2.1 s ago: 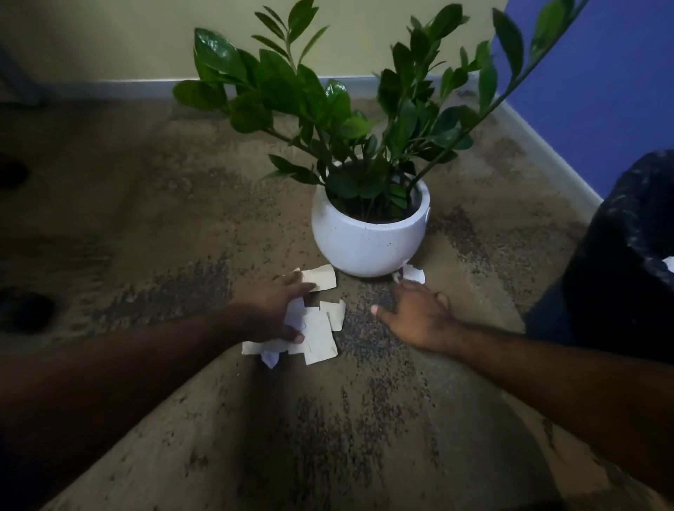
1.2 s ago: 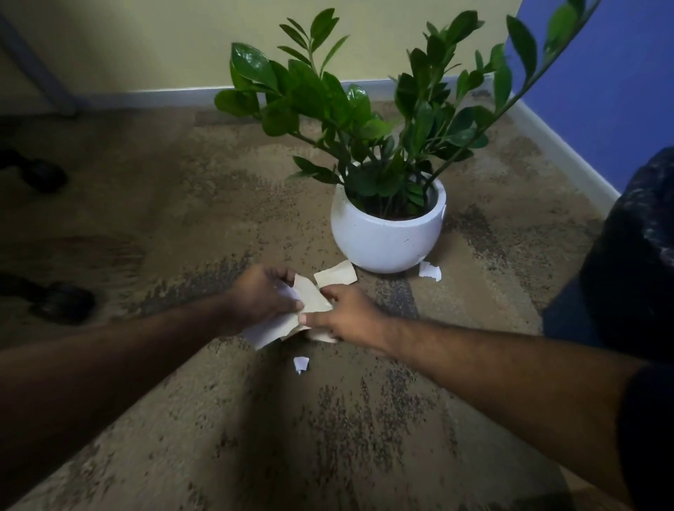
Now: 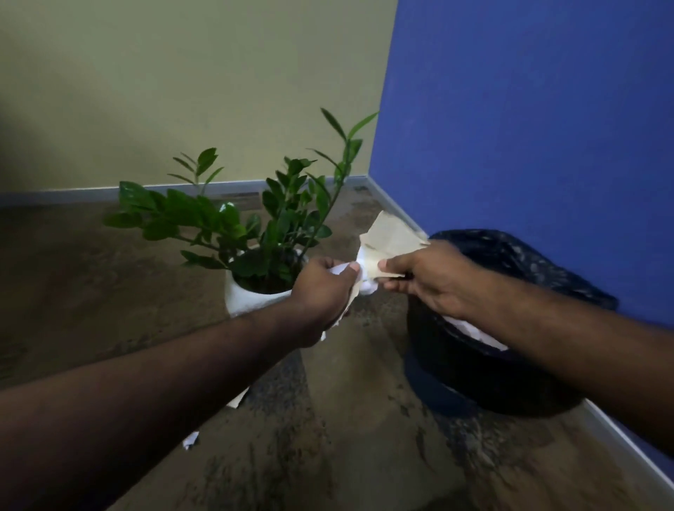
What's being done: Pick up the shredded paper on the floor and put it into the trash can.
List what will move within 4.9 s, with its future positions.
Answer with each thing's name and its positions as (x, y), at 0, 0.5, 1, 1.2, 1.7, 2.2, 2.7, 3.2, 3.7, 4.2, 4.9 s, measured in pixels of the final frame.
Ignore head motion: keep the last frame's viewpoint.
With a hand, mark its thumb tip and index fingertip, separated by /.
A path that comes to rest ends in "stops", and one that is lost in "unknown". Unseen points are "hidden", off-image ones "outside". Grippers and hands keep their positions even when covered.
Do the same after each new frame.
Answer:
bunch of torn white and beige paper: (371, 259) (475, 257) (480, 322) stops
small crumpled white paper scrap: (191, 439) (191, 439) (191, 439) (191, 439) (191, 439) (194, 439) (192, 417) (189, 397) (192, 395) (198, 414) (203, 405)
beige paper piece: (177, 396) (177, 396) (177, 396) (177, 396) (177, 396) (177, 396) (180, 387) (183, 393) (186, 392) (185, 389) (199, 387)
beige paper piece: (238, 398) (238, 398) (238, 398) (238, 398) (238, 398) (238, 398) (227, 389) (224, 387) (229, 387) (230, 388) (288, 370)
beige paper piece: (234, 349) (234, 349) (234, 349) (234, 349) (234, 349) (234, 349) (234, 349) (234, 349) (225, 351) (230, 356) (303, 359)
left hand: (359, 260)/(351, 273) (432, 219)/(444, 239) (456, 198)/(470, 237) (440, 223)/(444, 245) (267, 316)/(269, 311) (196, 440)/(196, 425) (186, 402)/(187, 398) (186, 401)/(186, 388) (185, 400)/(192, 391) (191, 410)/(198, 398) (199, 410)/(198, 385)
right hand: (379, 268)/(383, 254) (491, 264)/(496, 257) (490, 260)/(488, 260) (466, 251)/(459, 252) (329, 323)/(323, 328) (269, 386)/(269, 383) (233, 392)/(238, 382) (218, 379)/(228, 366) (213, 373)/(219, 355) (221, 372)/(228, 358) (288, 366)/(293, 345)

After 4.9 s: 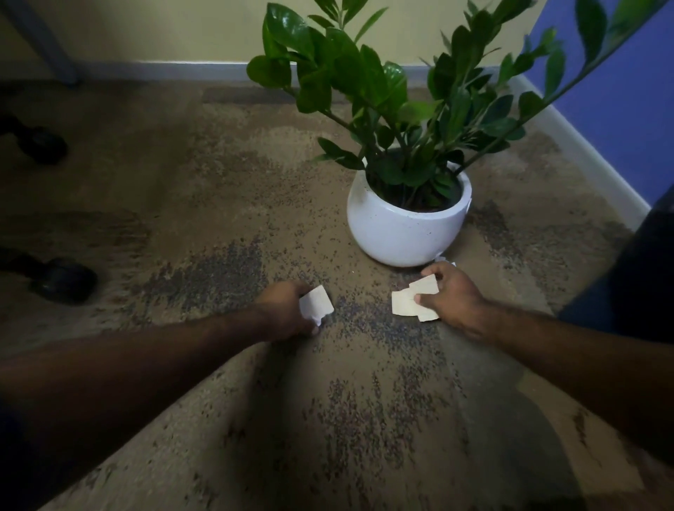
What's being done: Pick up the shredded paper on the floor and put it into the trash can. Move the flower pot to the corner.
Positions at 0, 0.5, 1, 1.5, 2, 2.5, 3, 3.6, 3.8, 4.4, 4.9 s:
leafy plant in white pot: (409, 210) (409, 210) (409, 210) (409, 210) (409, 210) (409, 210) (409, 210) (409, 210) (409, 210) (410, 210) (415, 236)
small crumpled white paper scrap: (316, 320) (339, 298) (364, 296) (545, 243) outside hidden hidden hidden hidden hidden hidden
beige paper piece: (317, 303) (331, 289) (351, 283) (470, 235) outside outside outside stops
beige paper piece: (406, 302) (434, 283) (440, 290) (576, 211) outside hidden hidden hidden hidden hidden hidden
beige paper piece: (425, 294) (449, 277) (454, 279) (600, 191) outside hidden hidden hidden hidden hidden hidden
small white paper scrap: (444, 261) (440, 262) (485, 227) (566, 166) outside hidden hidden hidden hidden hidden hidden
left hand: (319, 328)/(314, 300) (337, 300)/(330, 297) (363, 295)/(354, 288) (509, 245)/(493, 247) outside outside outside (387, 214)/(390, 215) (375, 219)/(358, 210) (403, 202)/(375, 198) (397, 236)/(389, 230)
right hand: (415, 301)/(421, 277) (443, 280)/(450, 267) (452, 281)/(463, 274) (604, 196)/(599, 175) outside outside outside (486, 229)/(489, 231) (449, 234)/(457, 237) (434, 203)/(438, 209) (442, 238)/(439, 233)

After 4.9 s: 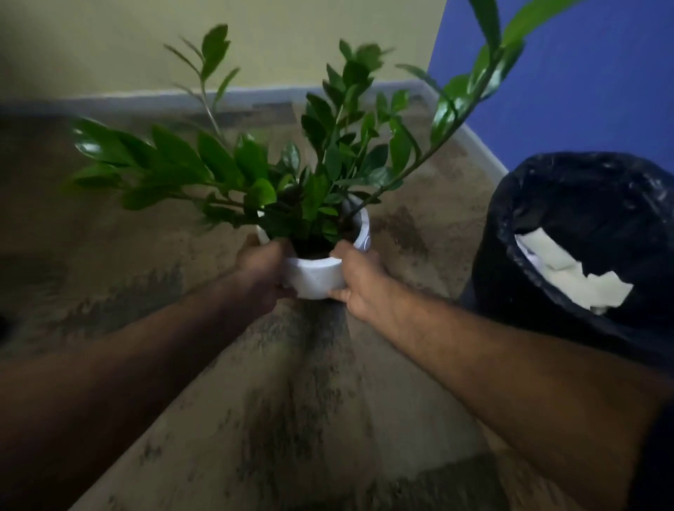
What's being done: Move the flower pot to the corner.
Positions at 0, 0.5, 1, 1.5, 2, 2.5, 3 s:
leafy plant in white pot: (314, 247) (355, 239) hidden hidden hidden outside (406, 35)
left hand: (291, 249)/(288, 244) (301, 208)/(276, 198) unknown
right hand: (328, 248)/(336, 242) (409, 227)/(414, 228) unknown

